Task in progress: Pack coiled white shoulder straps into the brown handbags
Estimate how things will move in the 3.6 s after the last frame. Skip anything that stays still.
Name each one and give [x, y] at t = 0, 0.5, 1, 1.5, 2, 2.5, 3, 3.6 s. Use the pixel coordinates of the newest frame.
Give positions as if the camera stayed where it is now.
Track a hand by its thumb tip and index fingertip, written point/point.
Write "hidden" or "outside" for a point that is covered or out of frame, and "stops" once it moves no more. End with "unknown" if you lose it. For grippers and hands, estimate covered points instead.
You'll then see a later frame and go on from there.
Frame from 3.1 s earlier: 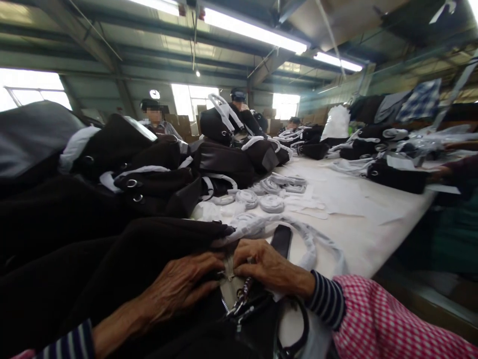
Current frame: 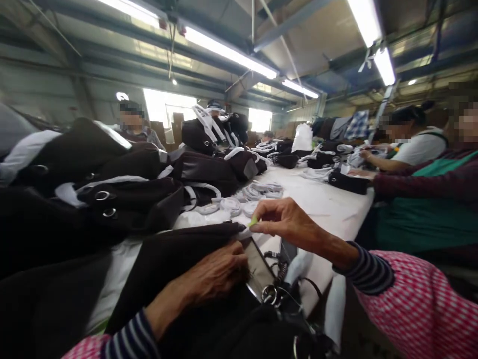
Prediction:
dark brown handbag with beige lining: [213, 309] [225, 297] [225, 299] [226, 300] [224, 304] [219, 304] [221, 312] [224, 304]
small green sticker: [253, 223] [245, 259] [244, 264] [244, 270] hidden hidden hidden hidden
left hand: [244, 273]/[250, 279] [242, 268]/[253, 277] [242, 270]/[244, 282] [240, 272]/[242, 282] [235, 268]/[232, 281] [236, 269]/[238, 273] [246, 280]/[241, 279] [234, 259]/[232, 262]
right hand: [247, 233]/[252, 231] [252, 256]/[248, 261] [252, 280]/[252, 281] [263, 263]/[247, 265] [248, 282]/[247, 280] [260, 251]/[246, 251] [261, 250]/[251, 239] [258, 255]/[258, 259]

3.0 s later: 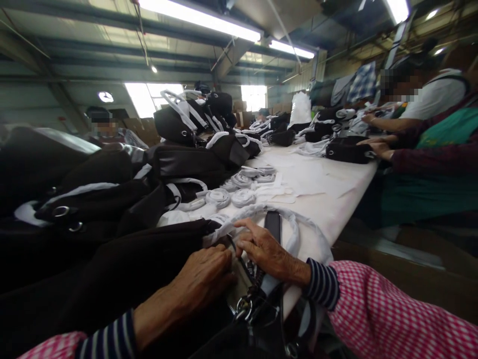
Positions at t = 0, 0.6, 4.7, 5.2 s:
left hand: [229, 274]/[225, 274] [215, 256]/[213, 259] unknown
right hand: [240, 244]/[230, 233] [238, 249]/[237, 254] [274, 223]/[280, 225] [265, 266]/[245, 257]

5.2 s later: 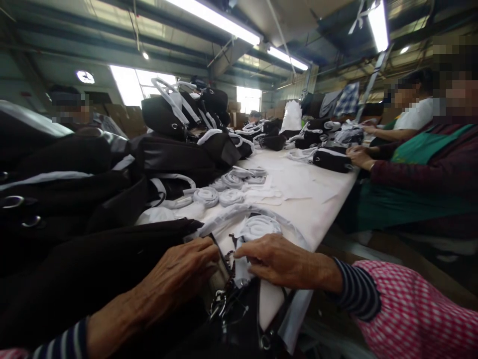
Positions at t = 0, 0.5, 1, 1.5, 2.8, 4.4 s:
dark brown handbag with beige lining: [183, 314] [201, 277] stops
left hand: [213, 258]/[212, 268] [233, 253]/[242, 246] [257, 217]/[253, 219] [255, 221]/[252, 220] [240, 218]/[248, 217] unknown
right hand: [253, 269]/[233, 260] [245, 239]/[238, 239] [254, 212]/[254, 212] [255, 216]/[255, 220] [252, 216]/[255, 219] [245, 247]/[247, 251]

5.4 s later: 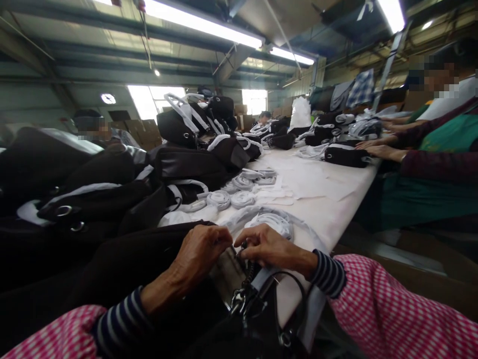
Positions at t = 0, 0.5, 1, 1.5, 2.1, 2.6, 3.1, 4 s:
dark brown handbag with beige lining: [202, 304] [196, 312] [196, 314] [191, 314] [190, 316] [195, 312] [196, 308] [194, 301]
left hand: [228, 242]/[230, 248] [221, 263]/[218, 260] [210, 264]/[214, 269] [208, 252]/[211, 260] [209, 252]/[211, 264] [209, 259]/[216, 263] [208, 258]/[212, 267] [223, 245]/[215, 255]
right hand: [242, 257]/[234, 250] [234, 256]/[240, 262] [235, 261]/[236, 267] [235, 260]/[234, 265] [230, 258]/[228, 263] [227, 261]/[226, 267] [231, 261]/[223, 259] [236, 256]/[222, 252]

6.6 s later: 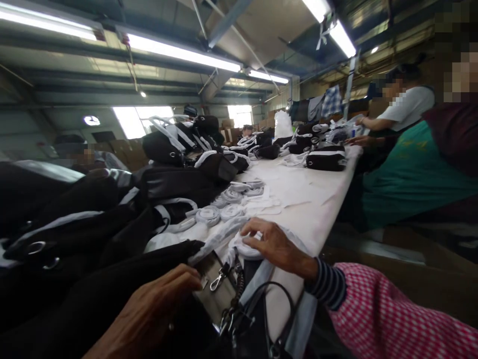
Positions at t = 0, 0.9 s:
coiled white shoulder strap: [251, 246] [234, 249]
right hand: [243, 244]/[241, 242] [238, 268]/[230, 238]

